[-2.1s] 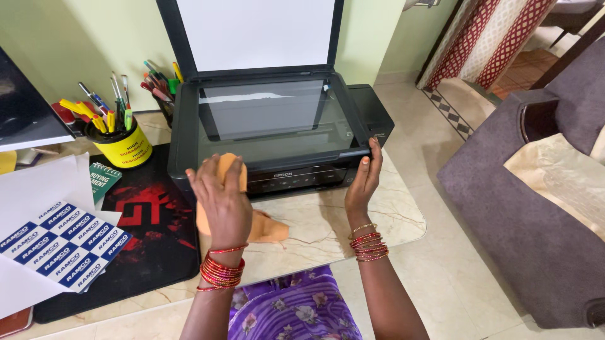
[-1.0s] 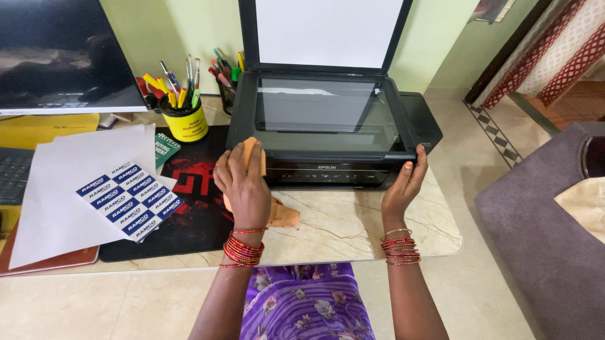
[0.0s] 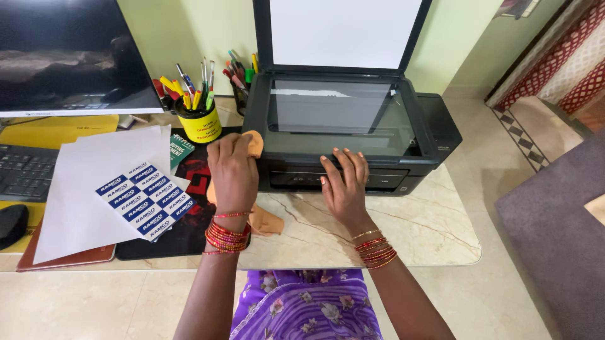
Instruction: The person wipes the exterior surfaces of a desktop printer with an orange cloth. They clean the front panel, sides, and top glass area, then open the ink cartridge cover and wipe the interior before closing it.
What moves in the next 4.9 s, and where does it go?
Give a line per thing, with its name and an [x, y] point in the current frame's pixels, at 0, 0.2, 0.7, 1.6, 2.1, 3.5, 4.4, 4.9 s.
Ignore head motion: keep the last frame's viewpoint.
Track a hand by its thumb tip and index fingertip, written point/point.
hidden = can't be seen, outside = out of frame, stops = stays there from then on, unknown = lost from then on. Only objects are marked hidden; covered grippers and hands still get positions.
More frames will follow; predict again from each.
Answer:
orange cloth: [248, 189] [236, 177] [246, 180] [235, 164] [242, 165] [245, 111] [245, 95] [249, 94]
left hand: [249, 154]/[251, 135] [273, 150]/[272, 136] [260, 138]/[264, 124] [254, 132]/[264, 120] [246, 131]/[262, 117] [261, 96]/[267, 93] [284, 87]/[287, 84] [279, 93]/[295, 84]

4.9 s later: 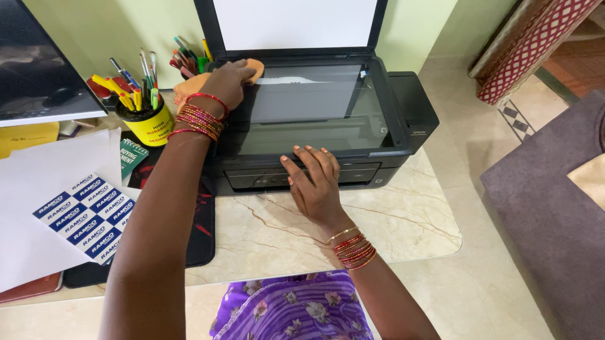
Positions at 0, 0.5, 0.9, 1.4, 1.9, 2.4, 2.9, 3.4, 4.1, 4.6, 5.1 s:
orange cloth: [203, 88] [207, 90] [209, 105] [196, 114] [205, 142] [192, 130] [199, 162] [202, 170] [219, 184] [195, 185] [263, 194]
left hand: [238, 84]/[255, 72] [223, 91]/[236, 80] [228, 111]/[257, 99] [219, 105]/[238, 93] [204, 146]/[241, 132] [217, 132]/[245, 116] [189, 163]/[222, 151] [243, 176]/[261, 154] [245, 193]/[254, 159] [191, 202]/[185, 166] [238, 202]/[257, 181]
right hand: [291, 176]/[284, 158] [291, 176]/[284, 158] [291, 177]/[283, 158] [291, 176]/[283, 158] [291, 176]/[283, 157] [291, 176]/[282, 158] [290, 174]/[282, 157] [291, 175]/[281, 158] [289, 174]/[281, 156] [291, 175]/[282, 158] [269, 202]/[262, 167]

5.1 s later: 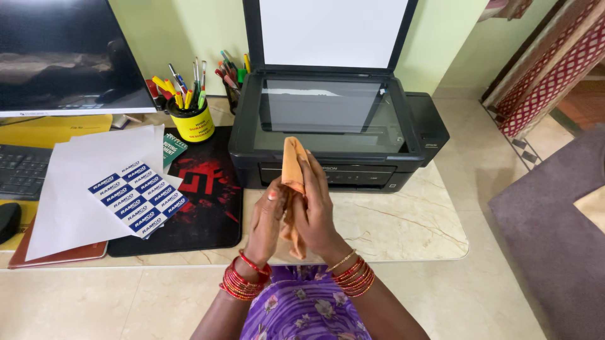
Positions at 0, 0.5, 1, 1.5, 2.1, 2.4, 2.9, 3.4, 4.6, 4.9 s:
orange cloth: [294, 184] [338, 175] [333, 159] [331, 162] [372, 162] [363, 162] [384, 161] [402, 173] [415, 161] [421, 147]
left hand: [271, 190]/[289, 173] [254, 143]/[256, 137] [258, 150]/[257, 137] stops
right hand: [298, 193]/[298, 159] [324, 163]/[320, 146] [329, 165]/[318, 146] [310, 164]/[293, 140] [358, 161]/[349, 136] [348, 165]/[337, 143] [368, 161]/[357, 138] [394, 160]/[385, 139] [407, 148]/[392, 135] [408, 135]/[398, 120]

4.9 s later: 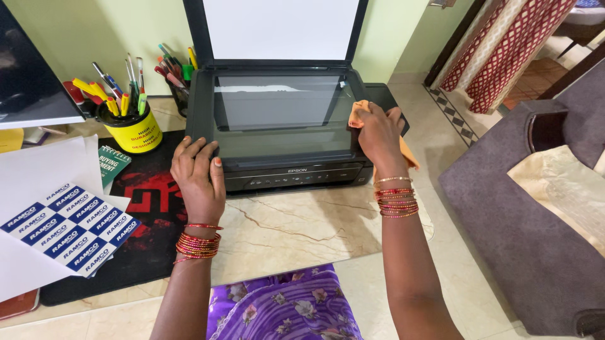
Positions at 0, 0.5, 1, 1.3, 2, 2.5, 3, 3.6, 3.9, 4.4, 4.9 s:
orange cloth: [380, 137] [380, 134] [373, 113] [370, 114] [367, 107] [369, 100] [360, 103] [365, 108] [352, 104] [338, 101] [330, 97]
left hand: [218, 157]/[215, 143] [218, 157]/[214, 144] [219, 158]/[215, 144] [218, 158]/[214, 145] [217, 160]/[215, 146] [218, 159]/[214, 145] [217, 159]/[213, 145] [218, 134]/[212, 140] [214, 133]/[211, 136] stops
right hand: [367, 126]/[356, 113] [365, 121]/[355, 106] [354, 105]/[342, 93] [355, 107]/[342, 95] [350, 97]/[336, 85] [344, 89]/[339, 83] [337, 94]/[321, 82] [326, 98]/[309, 86] [316, 91]/[304, 75] [305, 91]/[293, 74] [289, 88]/[273, 79]

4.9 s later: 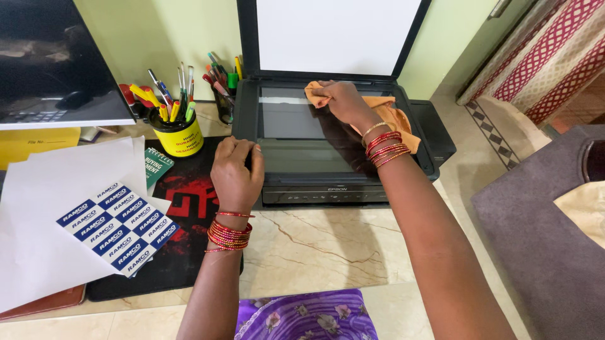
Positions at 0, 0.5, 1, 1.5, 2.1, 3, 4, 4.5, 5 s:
orange cloth: [371, 110] [359, 106] [350, 105] [344, 104] [350, 134] [390, 154] [373, 140] [399, 138] [424, 155]
right hand: [329, 99]/[313, 89] [318, 98]/[297, 88] [310, 98]/[290, 86] [301, 108]/[280, 103] [309, 148]/[282, 146] [349, 161]/[326, 150] [330, 130]/[318, 116] [365, 122]/[358, 108] [392, 136]/[391, 121]

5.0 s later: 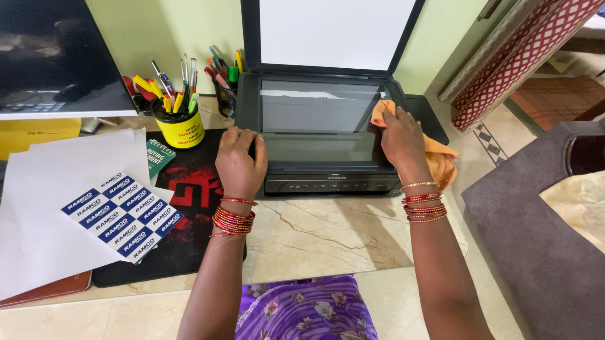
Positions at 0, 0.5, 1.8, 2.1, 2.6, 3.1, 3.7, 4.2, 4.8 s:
orange cloth: [418, 146] [388, 164] [326, 168] [363, 168] [400, 172] [402, 171] [392, 152] [353, 152] [330, 158]
left hand: [259, 137]/[257, 138] [257, 131]/[255, 137] [248, 135]/[249, 129] stops
right hand: [388, 128]/[387, 114] [355, 153]/[353, 136] [297, 178]/[288, 155] [341, 174]/[333, 152] [396, 163]/[391, 147] [407, 155]/[408, 139] [366, 128]/[369, 120] [322, 134]/[321, 121] [292, 154]/[283, 136]

